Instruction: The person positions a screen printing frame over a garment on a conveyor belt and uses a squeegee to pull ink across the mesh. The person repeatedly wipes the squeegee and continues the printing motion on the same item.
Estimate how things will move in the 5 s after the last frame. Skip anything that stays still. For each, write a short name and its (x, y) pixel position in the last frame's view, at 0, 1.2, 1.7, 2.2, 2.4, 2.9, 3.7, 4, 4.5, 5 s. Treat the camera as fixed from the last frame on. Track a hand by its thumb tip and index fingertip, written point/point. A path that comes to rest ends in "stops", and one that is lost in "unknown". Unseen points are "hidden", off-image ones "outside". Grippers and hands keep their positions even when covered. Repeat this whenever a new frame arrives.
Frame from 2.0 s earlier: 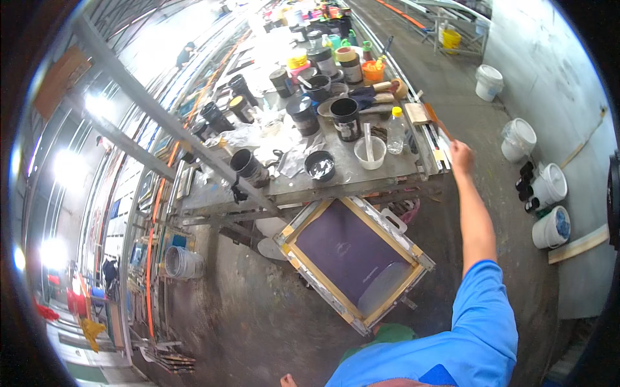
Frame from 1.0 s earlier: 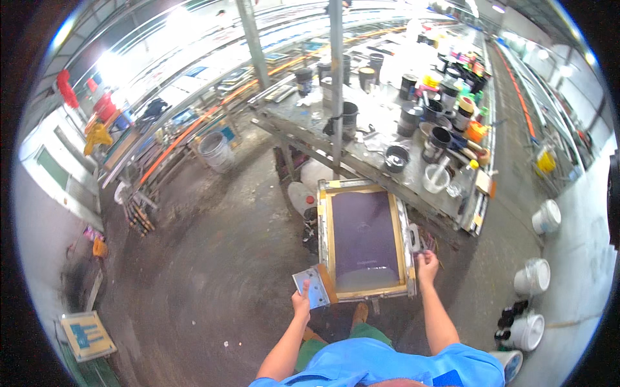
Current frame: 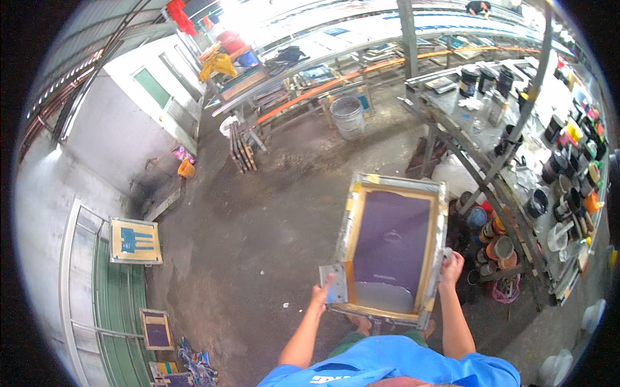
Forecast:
metal squeegee with orange blade: (336, 283) (291, 134) (335, 71) (388, 53) (401, 51) (441, 51) (473, 43) (473, 48) (490, 47) (503, 47)
screen printing frame with purple mesh: (390, 247) (344, 104) (376, 64) (422, 52) (434, 50) (465, 50) (495, 46) (495, 50) (507, 49) (517, 50)
left hand: (330, 276)/(332, 280) (284, 123)/(289, 131) (333, 63)/(336, 71) (387, 46)/(390, 53) (400, 45)/(402, 51) (442, 47)/(442, 52) (473, 39)/(472, 44) (473, 44)/(472, 49) (490, 44)/(489, 48) (502, 44)/(502, 47)
right hand: (452, 254)/(452, 252) (386, 106)/(381, 111) (407, 78)/(403, 77) (436, 63)/(433, 66) (450, 60)/(448, 62) (481, 60)/(478, 61) (508, 56)/(506, 57) (509, 59)/(506, 59) (517, 58)/(517, 59) (526, 59)/(527, 60)

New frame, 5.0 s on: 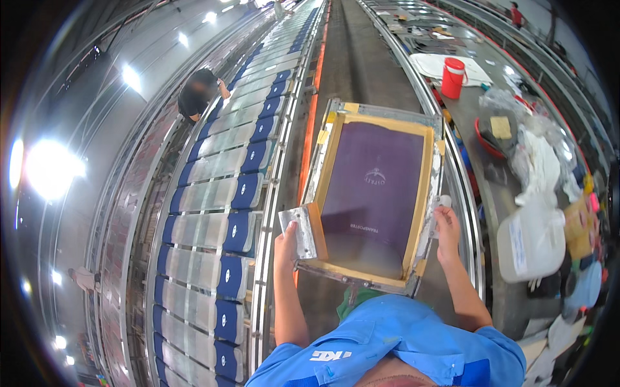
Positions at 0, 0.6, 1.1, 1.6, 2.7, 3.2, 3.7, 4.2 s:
metal squeegee with orange blade: (303, 232) (300, 130) (309, 82) (311, 64) (317, 38) (324, 23) (335, 16) (343, 12)
screen printing frame with purple mesh: (372, 193) (347, 99) (349, 62) (341, 46) (345, 25) (347, 14) (354, 10) (359, 8)
left hand: (292, 221)/(299, 230) (292, 123)/(297, 133) (304, 76)/(308, 84) (306, 58)/(308, 64) (315, 33)/(316, 38) (322, 19)/(324, 23) (334, 13)/(334, 17) (342, 8)/(343, 12)
right hand: (436, 212)/(436, 211) (392, 103)/(393, 103) (382, 63)/(378, 64) (367, 45)/(365, 46) (358, 20)/(358, 21) (361, 13)/(360, 14) (367, 10)/(366, 10) (371, 8)/(371, 9)

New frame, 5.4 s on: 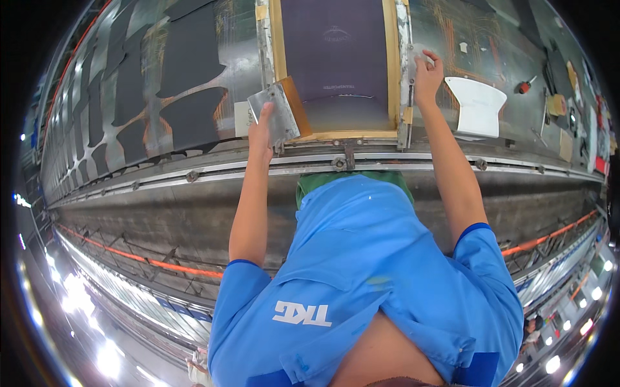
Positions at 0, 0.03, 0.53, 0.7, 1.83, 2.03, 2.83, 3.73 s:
metal squeegee with orange blade: (278, 113) (278, 114) (289, 106) (327, 96) (429, 117) (429, 119) (405, 93) (261, 97)
screen printing frame with purple mesh: (336, 56) (336, 58) (348, 51) (395, 41) (465, 79) (465, 80) (460, 73) (331, 54)
left hand: (268, 104)/(274, 106) (268, 105)/(274, 107) (279, 95)/(284, 98) (311, 86)/(316, 89) (430, 109)/(414, 112) (429, 111)/(415, 115) (410, 81)/(394, 92) (248, 89)/(254, 96)
right hand: (416, 59)/(422, 54) (416, 59)/(423, 54) (432, 49)/(439, 43) (473, 45)/(477, 41) (504, 83)/(506, 77) (503, 86)/(506, 80) (509, 82)/(508, 78) (408, 54)/(416, 50)

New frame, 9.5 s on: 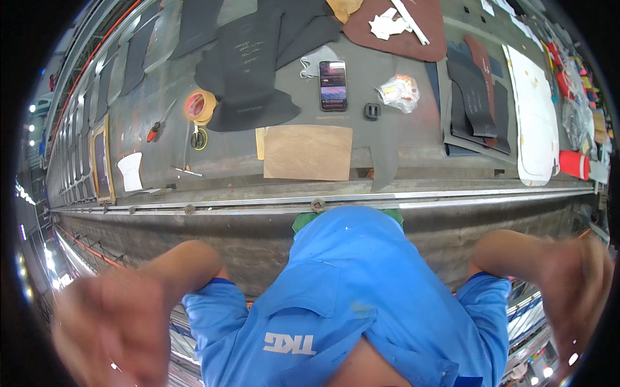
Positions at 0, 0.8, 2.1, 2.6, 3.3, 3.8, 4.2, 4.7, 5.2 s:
left hand: outside (293, 183)/(287, 180) (298, 200)/(293, 197) (303, 265)/(302, 263) (242, 266)/(243, 262) (181, 265)/(186, 265) (187, 273)/(190, 274) (115, 234)/(116, 234) (102, 182)/(104, 179)

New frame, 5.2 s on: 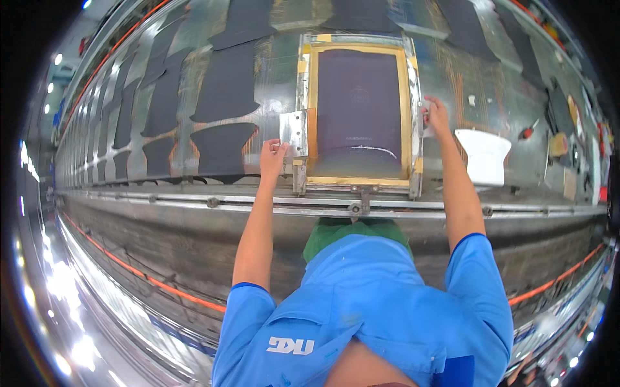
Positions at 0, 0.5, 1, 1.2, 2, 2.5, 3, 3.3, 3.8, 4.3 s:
metal squeegee with orange blade: (296, 133) (310, 136) (370, 163) (359, 169) (359, 97) (361, 100) (360, 109) (358, 60) (361, 159) (351, 169)
left hand: (287, 149)/(277, 146) (302, 143)/(296, 137) (358, 174)/(373, 160) (346, 179)/(359, 165) (347, 113)/(359, 97) (349, 110)/(358, 100) (343, 119)/(355, 109) (347, 66)/(352, 57) (350, 169)/(359, 160) (343, 183)/(353, 164)
right hand: (428, 109)/(424, 102) (427, 107)/(429, 104) (417, 102)/(418, 99) (420, 99)/(418, 96) (425, 104)/(422, 105) (424, 102)/(422, 101) (425, 103)/(423, 103) (424, 106)/(422, 105) (422, 103)/(421, 101) (422, 89)/(419, 88)

